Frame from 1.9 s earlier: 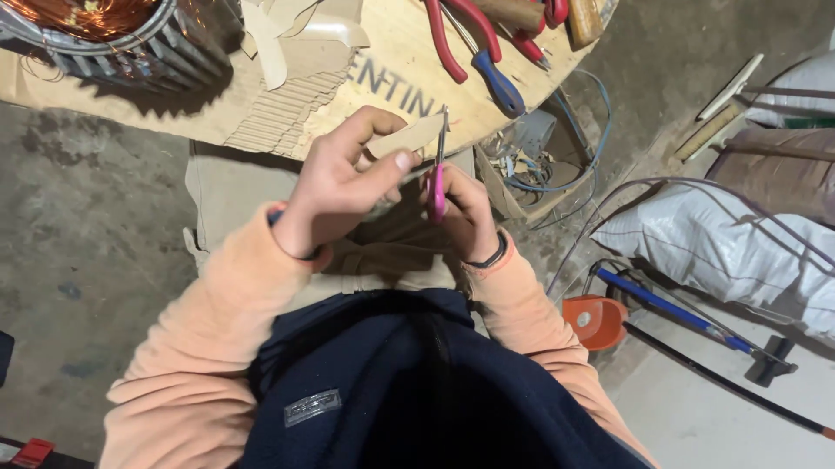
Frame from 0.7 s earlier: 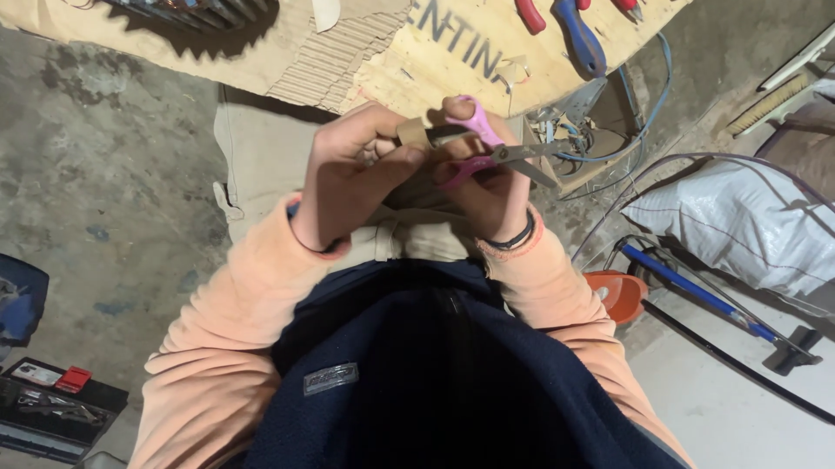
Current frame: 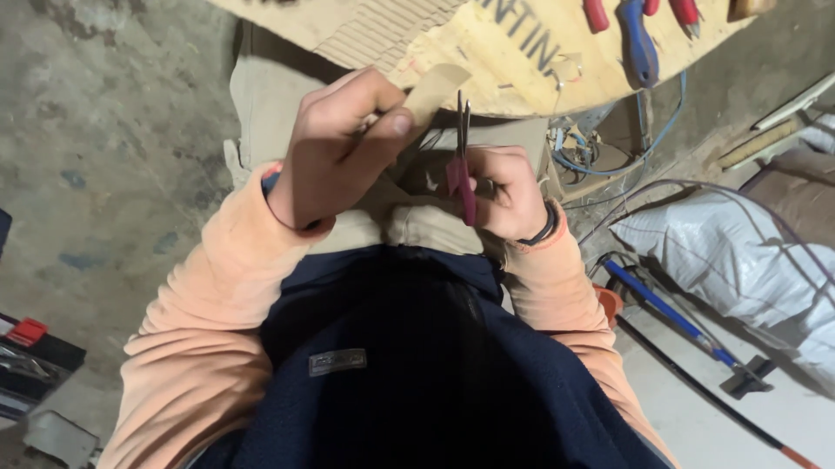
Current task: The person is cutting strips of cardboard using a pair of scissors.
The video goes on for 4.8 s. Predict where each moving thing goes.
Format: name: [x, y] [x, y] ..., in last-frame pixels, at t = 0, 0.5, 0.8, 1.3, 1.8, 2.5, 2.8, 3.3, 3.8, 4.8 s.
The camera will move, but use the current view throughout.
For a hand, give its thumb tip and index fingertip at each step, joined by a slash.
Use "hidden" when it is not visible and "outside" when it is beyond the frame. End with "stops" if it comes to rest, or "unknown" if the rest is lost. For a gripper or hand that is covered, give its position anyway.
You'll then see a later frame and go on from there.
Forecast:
pink-handled scissors: [463, 167] [450, 169] [447, 170] [445, 171] [446, 175] [446, 171] [453, 156] [440, 172] stops
tan cardboard strip: [431, 96] [431, 85] [425, 85] [423, 90] [429, 100] [429, 104] [422, 102] [435, 113] [439, 111] [440, 108]
left hand: [403, 113]/[389, 128] [425, 127]/[421, 128] [423, 129]/[421, 125] [422, 130]/[422, 132] [425, 134]/[422, 135] [427, 140]/[420, 136] [417, 137]/[412, 135] [408, 140]/[399, 130] [413, 137]/[401, 134] [418, 137]/[407, 140]
right hand: [457, 187]/[452, 184] [437, 205]/[432, 185] [432, 205]/[430, 179] [441, 215]/[439, 185] [435, 214]/[435, 189] [429, 204]/[436, 192] [441, 189]/[441, 184] [445, 218]/[439, 195] [444, 221]/[437, 192] [438, 220]/[430, 195]

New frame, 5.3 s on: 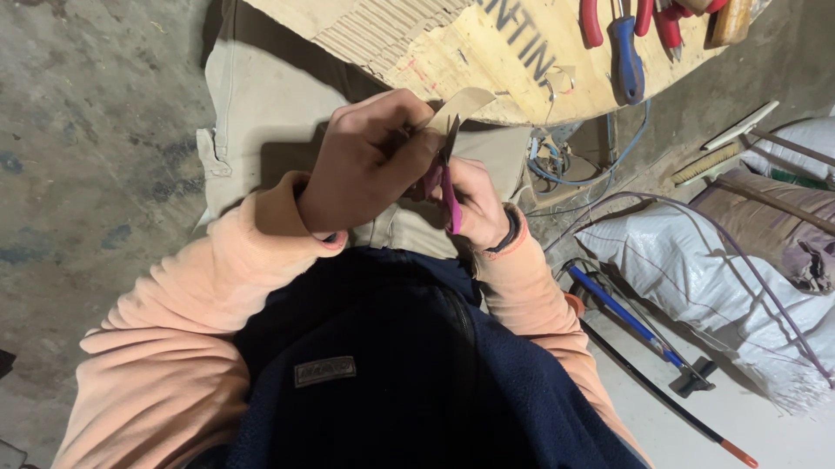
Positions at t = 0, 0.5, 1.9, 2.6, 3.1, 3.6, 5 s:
pink-handled scissors: [446, 171] [450, 170] [451, 177] [446, 181] [442, 195] [532, 126] [559, 170]
tan cardboard strip: [454, 112] [453, 113] [447, 122] [448, 124] [456, 137] [435, 87] outside
left hand: [434, 139]/[423, 145] [437, 140]/[435, 147] [439, 150]/[438, 161] [441, 154]/[442, 166] [441, 165]/[441, 173] [429, 122]/[415, 135] [573, 136]/[563, 149]
right hand: [448, 215]/[428, 192] [450, 213]/[427, 193] [451, 215]/[435, 198] [443, 212]/[431, 196] [440, 200]/[424, 190] [527, 171]/[490, 174] [580, 212]/[537, 230]

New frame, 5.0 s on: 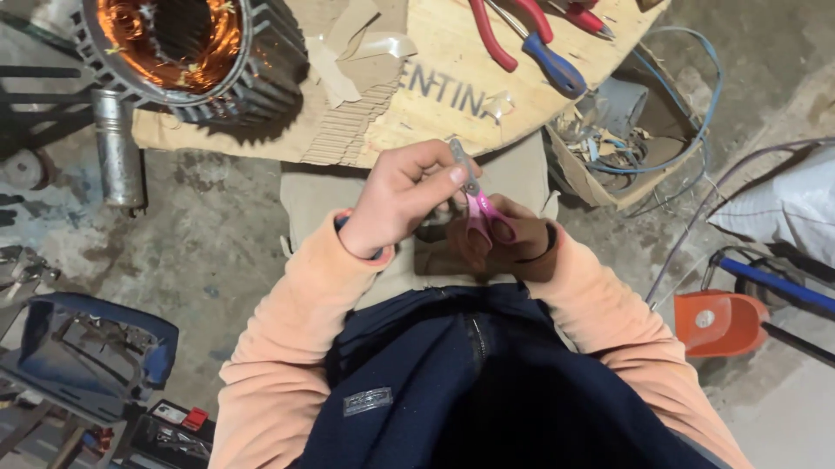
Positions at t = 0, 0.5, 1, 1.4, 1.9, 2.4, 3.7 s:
pink-handled scissors: [475, 198] [490, 263] [495, 249] [494, 275] [483, 274] [454, 267] hidden
tan cardboard strip: [351, 27] [351, 27] [351, 27] hidden hidden hidden [360, 109]
small cardboard offcuts: [498, 106] [493, 106] [522, 125] [538, 135] [553, 145] hidden hidden
bunch of cut cardboard strips: [342, 65] [342, 65] [342, 65] hidden hidden hidden [415, 96]
left hand: [460, 171]/[467, 181] [491, 129]/[499, 80] [513, 110]/[524, 97] [559, 187]/[574, 180] [581, 136]/[592, 123] [487, 239]/[502, 241] [360, 162]/[365, 151]
right hand: [505, 225]/[488, 252] [504, 289]/[482, 303] [506, 278]/[482, 291] [503, 316]/[478, 310] [483, 315]/[460, 308] [459, 276]/[456, 266] [377, 149]/[350, 96]

